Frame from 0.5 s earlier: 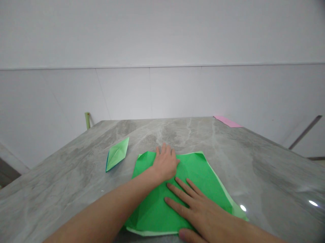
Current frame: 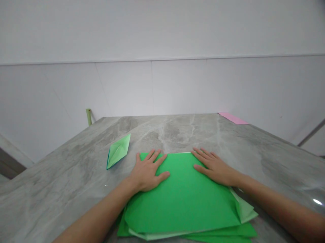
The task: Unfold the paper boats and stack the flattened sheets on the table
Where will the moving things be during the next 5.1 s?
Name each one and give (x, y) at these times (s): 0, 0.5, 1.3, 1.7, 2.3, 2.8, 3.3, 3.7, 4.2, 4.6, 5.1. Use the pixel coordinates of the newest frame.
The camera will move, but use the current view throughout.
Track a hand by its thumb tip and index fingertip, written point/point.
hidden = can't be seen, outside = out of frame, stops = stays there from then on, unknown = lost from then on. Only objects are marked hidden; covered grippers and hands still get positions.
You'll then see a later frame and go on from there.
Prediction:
light green paper boat: (119, 151) (116, 149) (180, 170) (177, 181) (175, 180) (168, 181) (173, 183) (170, 181) (173, 184) stops
blue paper boat: hidden hidden hidden (167, 194) (165, 194) (158, 196) (164, 197) (161, 193) (166, 197) stops
left hand: (167, 171)/(166, 155) (108, 145)/(107, 151) (176, 156)/(180, 161) unknown
right hand: (192, 167)/(190, 152) (200, 148)/(196, 145) (185, 157)/(189, 151) (177, 171)/(177, 171) (176, 171)/(178, 168) (169, 174)/(171, 167) (176, 172)/(172, 169) (180, 169)/(173, 168) (178, 170)/(173, 169) (185, 171)/(177, 173) (177, 179)/(178, 178)

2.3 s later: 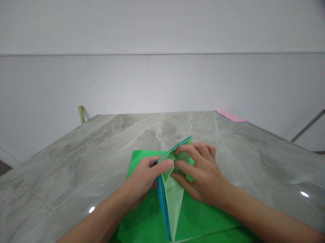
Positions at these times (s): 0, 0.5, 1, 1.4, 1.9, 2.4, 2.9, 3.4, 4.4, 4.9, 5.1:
light green paper boat: (173, 182) (165, 184) (170, 186) (168, 183) (171, 186) (172, 186) (171, 189) (174, 183) (171, 182) (190, 167) (189, 171)
blue paper boat: hidden hidden hidden hidden hidden hidden hidden hidden hidden (168, 175) (157, 177)
blue paper boat: (162, 199) (153, 201) (161, 203) (157, 198) (162, 202) (162, 202) (161, 203) (163, 207) (157, 220) (160, 187) (148, 177)
left hand: (177, 164)/(178, 168) (166, 161)/(173, 168) (168, 158)/(176, 168) (170, 157)/(177, 165) (169, 158)/(176, 169) (171, 159)/(180, 157) (174, 163)/(179, 154) (172, 163)/(182, 167) (162, 158)/(174, 152) (158, 149)/(167, 150) (163, 158)/(172, 158)
right hand: (173, 172)/(176, 169) (166, 175)/(168, 168) (174, 173)/(169, 170) (179, 170)/(170, 169) (176, 170)/(170, 170) (183, 172)/(175, 174) (175, 181)/(176, 181) (186, 179)/(184, 185) (187, 184)/(183, 193) (188, 165)/(186, 171) (186, 166)/(184, 169)

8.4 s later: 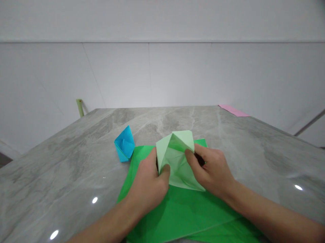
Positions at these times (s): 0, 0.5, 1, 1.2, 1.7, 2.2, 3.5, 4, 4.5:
light green paper boat: (178, 160) (176, 156) (183, 167) (181, 177) (175, 190) (175, 191) (174, 153) (174, 146) (189, 184)
left hand: (170, 165)/(172, 154) (159, 159)/(163, 158) (171, 172)/(169, 177) (165, 152)/(161, 145) (173, 165)/(169, 160) (171, 160)/(167, 173) (159, 147)/(160, 149) (146, 137)/(148, 133) (140, 166)/(136, 148)
right hand: (187, 152)/(196, 166) (187, 158)/(201, 171) (185, 153)/(184, 151) (180, 159)/(183, 165) (182, 177)/(186, 184) (185, 175)/(189, 183) (192, 139)/(193, 148) (201, 130)/(201, 135) (214, 152)/(212, 153)

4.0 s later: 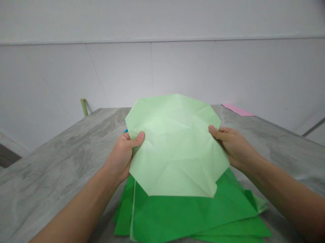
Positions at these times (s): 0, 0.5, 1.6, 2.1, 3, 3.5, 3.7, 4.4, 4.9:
light green paper boat: (177, 145) (190, 184) (186, 186) (189, 180) (184, 185) (186, 186) (174, 190) stops
blue paper boat: (126, 131) (126, 131) (126, 131) (126, 131) (126, 131) (126, 131) (126, 131) (126, 131) (140, 135)
left hand: (149, 135)/(151, 132) (143, 165)/(139, 147) outside/(152, 224) (136, 215)/(141, 220) (156, 228)/(199, 232) outside/(206, 206) outside/(207, 201) (133, 159)/(136, 155) unknown
right hand: (205, 129)/(204, 134) (217, 151)/(215, 152) (239, 183)/(230, 168) (240, 188)/(234, 173) (221, 168)/(211, 164) (205, 148)/(196, 134) (154, 135)/(151, 131) (149, 184)/(138, 165) (147, 193)/(139, 165)

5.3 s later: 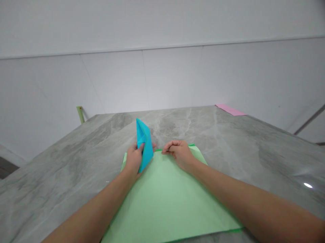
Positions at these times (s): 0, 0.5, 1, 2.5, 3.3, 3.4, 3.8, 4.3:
blue paper boat: (139, 149) (151, 149) (156, 149) (148, 160) (149, 160) (149, 161) (147, 159) (146, 156)
right hand: (169, 150)/(166, 152) (159, 152)/(162, 144) (156, 153)/(161, 142) (158, 159)/(156, 156) (158, 159)/(156, 157) (159, 160)/(156, 158) (160, 155)/(159, 157) (160, 156)/(155, 157)

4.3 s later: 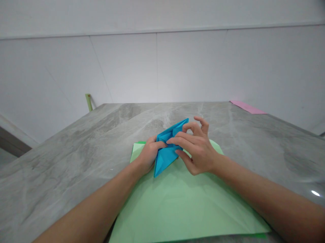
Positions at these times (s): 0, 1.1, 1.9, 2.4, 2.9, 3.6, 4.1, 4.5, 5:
blue paper boat: (168, 146) (184, 146) (179, 139) (175, 136) (180, 139) (180, 137) (189, 127) (186, 140) (170, 136)
blue paper boat: hidden hidden (172, 121) (167, 121) (173, 122) (164, 127) (135, 127) (127, 127) (121, 129)
left hand: (169, 147)/(169, 143) (179, 144)/(173, 129) (175, 139)/(168, 123) (172, 145)/(163, 126) (182, 152)/(173, 129) (173, 134)/(172, 126) (145, 125)/(140, 124) (140, 120)/(124, 112) (152, 119)/(154, 121)
right hand: (179, 148)/(173, 148) (186, 125)/(188, 132) (177, 126)/(189, 121) (181, 128)/(181, 133) (178, 126)/(184, 133) (173, 133)/(178, 137) (196, 122)/(206, 120) (204, 121)/(199, 120) (190, 117)/(185, 119)

